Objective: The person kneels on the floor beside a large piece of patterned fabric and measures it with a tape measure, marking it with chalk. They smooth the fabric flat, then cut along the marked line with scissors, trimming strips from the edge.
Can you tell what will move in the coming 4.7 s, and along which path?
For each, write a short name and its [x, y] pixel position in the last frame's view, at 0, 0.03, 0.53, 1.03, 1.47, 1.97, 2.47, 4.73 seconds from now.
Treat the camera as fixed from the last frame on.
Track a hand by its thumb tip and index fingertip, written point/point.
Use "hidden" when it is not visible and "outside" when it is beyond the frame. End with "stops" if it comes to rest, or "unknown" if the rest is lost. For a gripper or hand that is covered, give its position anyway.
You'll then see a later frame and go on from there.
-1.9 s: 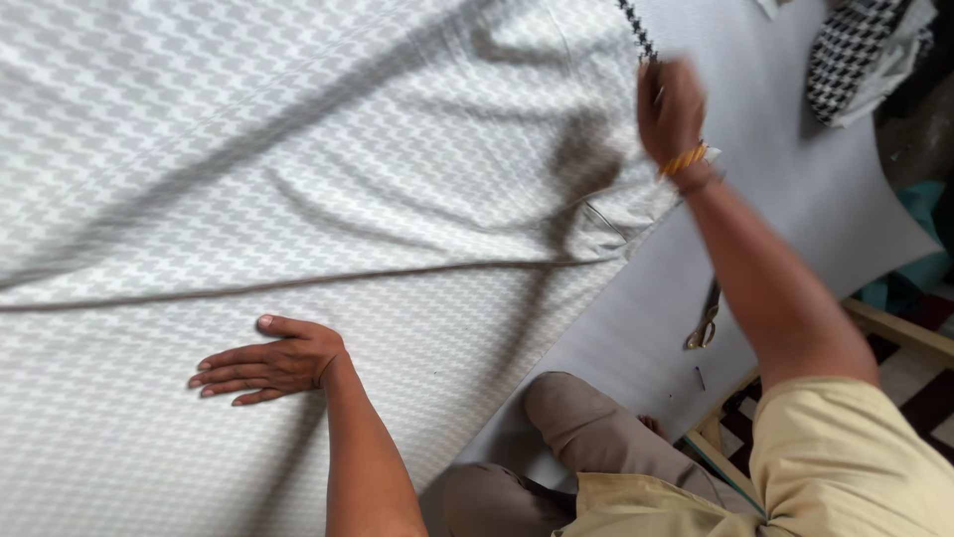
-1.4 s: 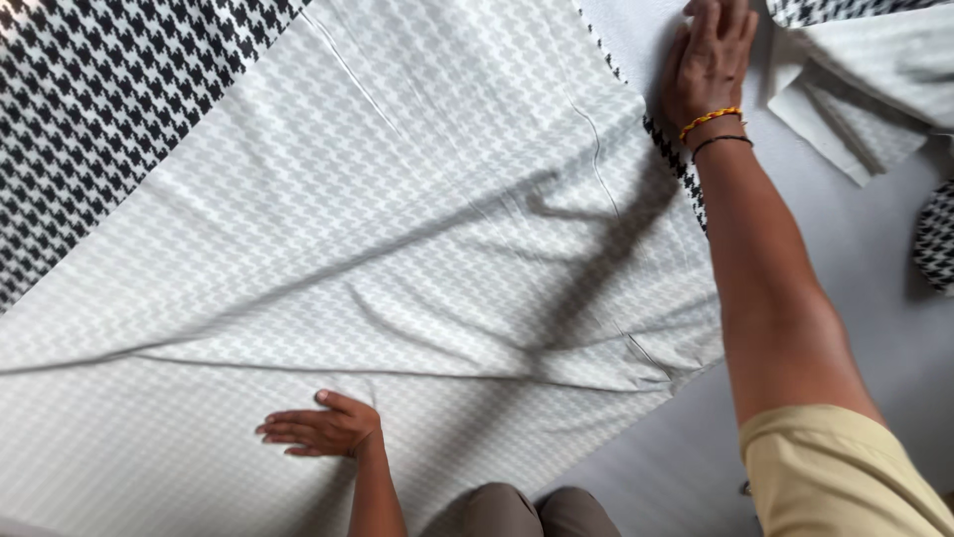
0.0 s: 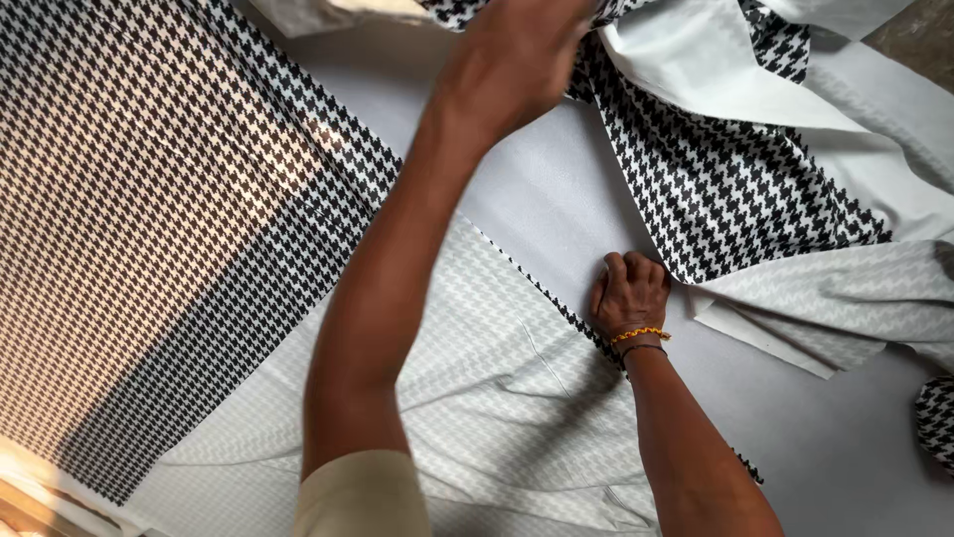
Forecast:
large houndstooth fabric sheet: [283, 328] [283, 328] [346, 313] [378, 315] [392, 334] [403, 354] [413, 371] [470, 374]
crumpled houndstooth fabric offcut: [745, 149] [843, 168] stops
left hand: [580, 32]/[577, 16] [532, 55]/[528, 42] [344, 125]/[344, 124] [398, 182]/[379, 176] [413, 210]/[394, 211] unknown
right hand: [601, 279]/[607, 255] [601, 279]/[607, 256] [604, 279]/[608, 258] [607, 279]/[608, 260] [614, 282]/[613, 262] [623, 281]/[617, 261] [622, 282]/[617, 262] unknown

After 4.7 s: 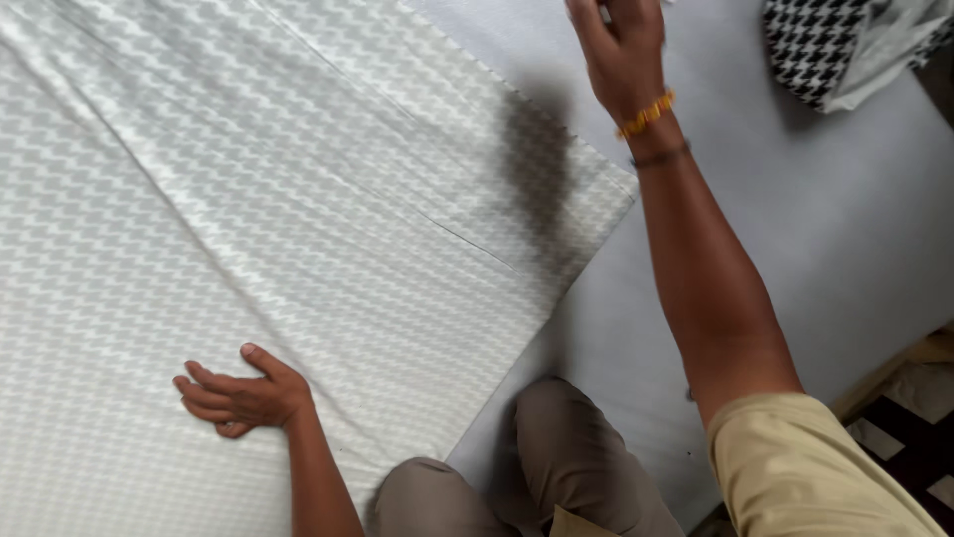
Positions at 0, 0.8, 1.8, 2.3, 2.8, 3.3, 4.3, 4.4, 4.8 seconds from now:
large houndstooth fabric sheet: [283, 224] [127, 256] [102, 229] outside outside outside [66, 222] [66, 222] [132, 210]
left hand: [243, 344]/[187, 362] [310, 388]/[240, 408] [311, 188]/[225, 162] [334, 203]/[252, 179] [327, 200]/[245, 175] [351, 196]/[278, 171] [273, 282]/[217, 313] [194, 303]/[136, 364] outside

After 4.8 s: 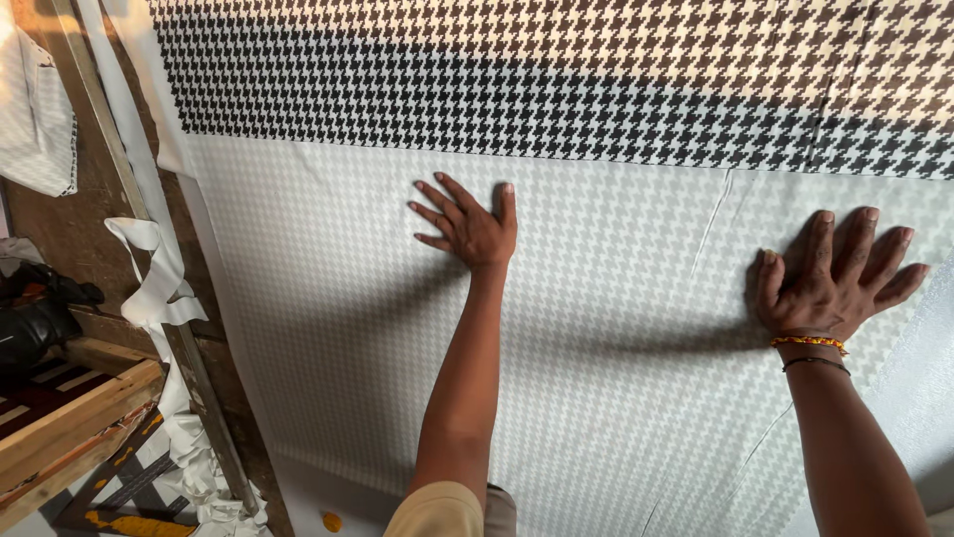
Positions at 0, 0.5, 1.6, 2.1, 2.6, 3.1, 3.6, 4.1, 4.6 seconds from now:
large houndstooth fabric sheet: [537, 224] [527, 221] [490, 184] stops
left hand: [510, 188]/[436, 176] [392, 171]/[336, 158] [554, 318]/[531, 266] [610, 392]/[590, 344] [614, 381]/[593, 341] [595, 395]/[580, 344] outside outside/[390, 518] [396, 520]/[376, 487]
right hand: [775, 252]/[821, 215] [780, 256]/[829, 215] [767, 264]/[817, 224] [761, 255]/[814, 211] [736, 380]/[796, 354] outside outside outside outside

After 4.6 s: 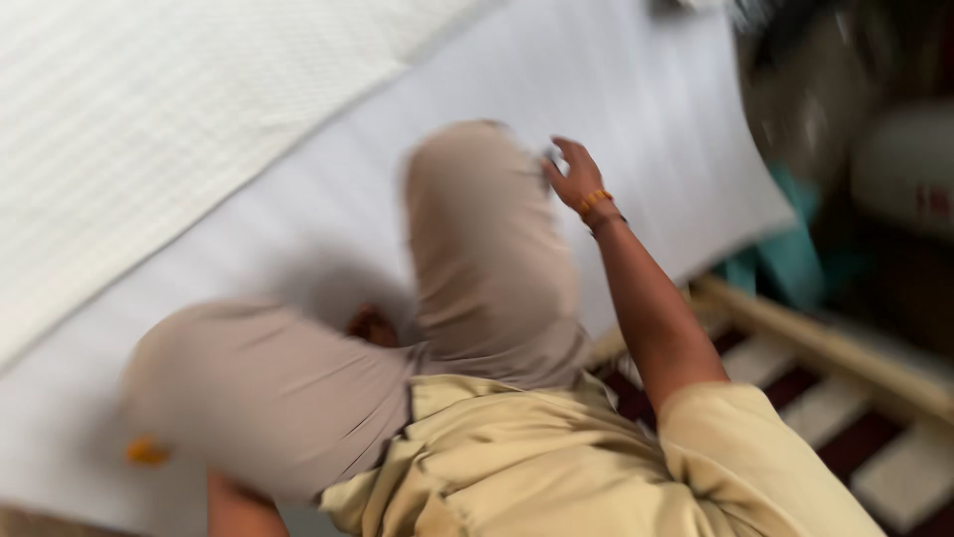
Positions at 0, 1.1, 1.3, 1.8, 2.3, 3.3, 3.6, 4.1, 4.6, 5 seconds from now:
brass-handled tailor scissors: hidden [548, 220] [577, 166] outside outside outside outside outside outside outside
left hand: [237, 361]/[180, 362] [231, 308]/[223, 308] [176, 165]/[150, 163] outside outside outside outside outside outside outside
right hand: [542, 155]/[552, 138] [539, 233]/[538, 245] [566, 178]/[565, 181] outside outside outside outside outside outside outside

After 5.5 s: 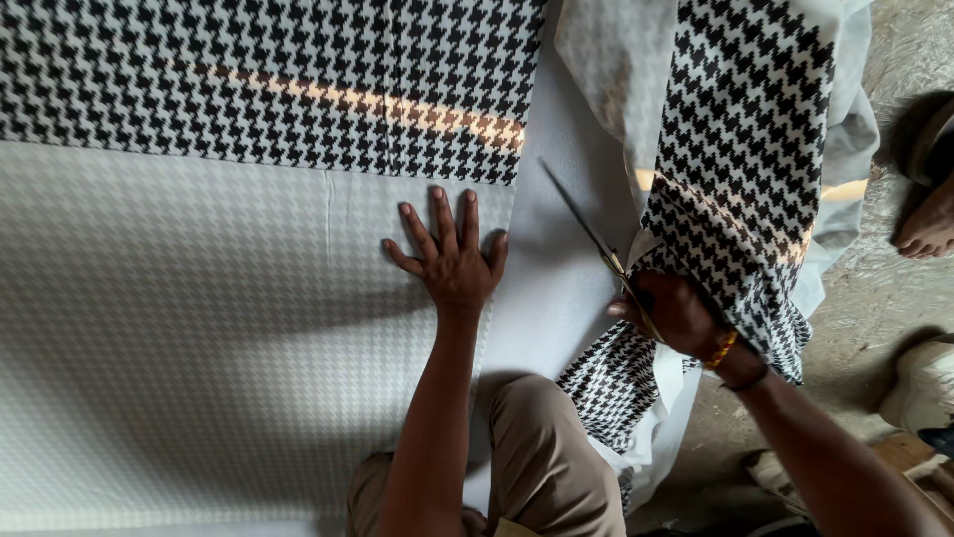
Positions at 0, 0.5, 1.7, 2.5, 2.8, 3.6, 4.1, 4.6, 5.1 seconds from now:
brass-handled tailor scissors: [611, 260] [644, 228] [633, 218] [633, 209] [629, 207] [608, 203] [589, 200] [564, 193] [545, 183]
left hand: [499, 229]/[466, 189] [429, 239]/[368, 214] [422, 239]/[360, 211] [426, 235]/[365, 207] [427, 234]/[366, 206] [429, 232]/[368, 204] [433, 230]/[369, 202] [435, 226]/[368, 198] [437, 222]/[365, 194]
right hand: [618, 296]/[626, 305] [669, 280]/[691, 265] [662, 263]/[676, 243] [659, 253]/[683, 233] [656, 255]/[680, 232] [638, 249]/[649, 227] [618, 245]/[637, 221] [596, 238]/[616, 212] [574, 230]/[592, 199]

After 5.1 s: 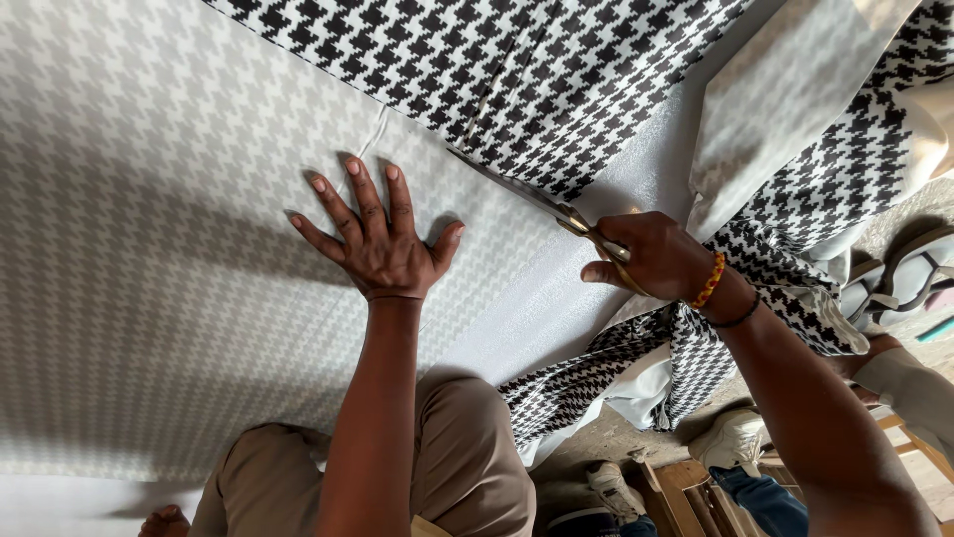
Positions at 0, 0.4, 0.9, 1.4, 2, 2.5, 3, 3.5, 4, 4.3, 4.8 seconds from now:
brass-handled tailor scissors: [571, 219] [573, 211] [558, 197] [546, 183] [535, 165] [511, 143] [491, 125] [454, 98] [418, 70] [405, 61] [365, 32]
left hand: [453, 221]/[390, 163] [459, 215]/[392, 164] [464, 212]/[393, 161] [469, 207]/[397, 156] [476, 201]/[403, 148] [479, 195]/[406, 139] [481, 191]/[409, 133] [483, 190]/[412, 130] [486, 190]/[417, 130] stops
right hand: [585, 279]/[608, 253] [584, 267]/[618, 248] [567, 251]/[607, 233] [555, 237]/[596, 219] [542, 223]/[586, 205] [520, 203]/[566, 184] [501, 184]/[544, 177] [461, 162]/[516, 157] [430, 137]/[488, 125] [418, 135]/[472, 109] [380, 109]/[438, 88]

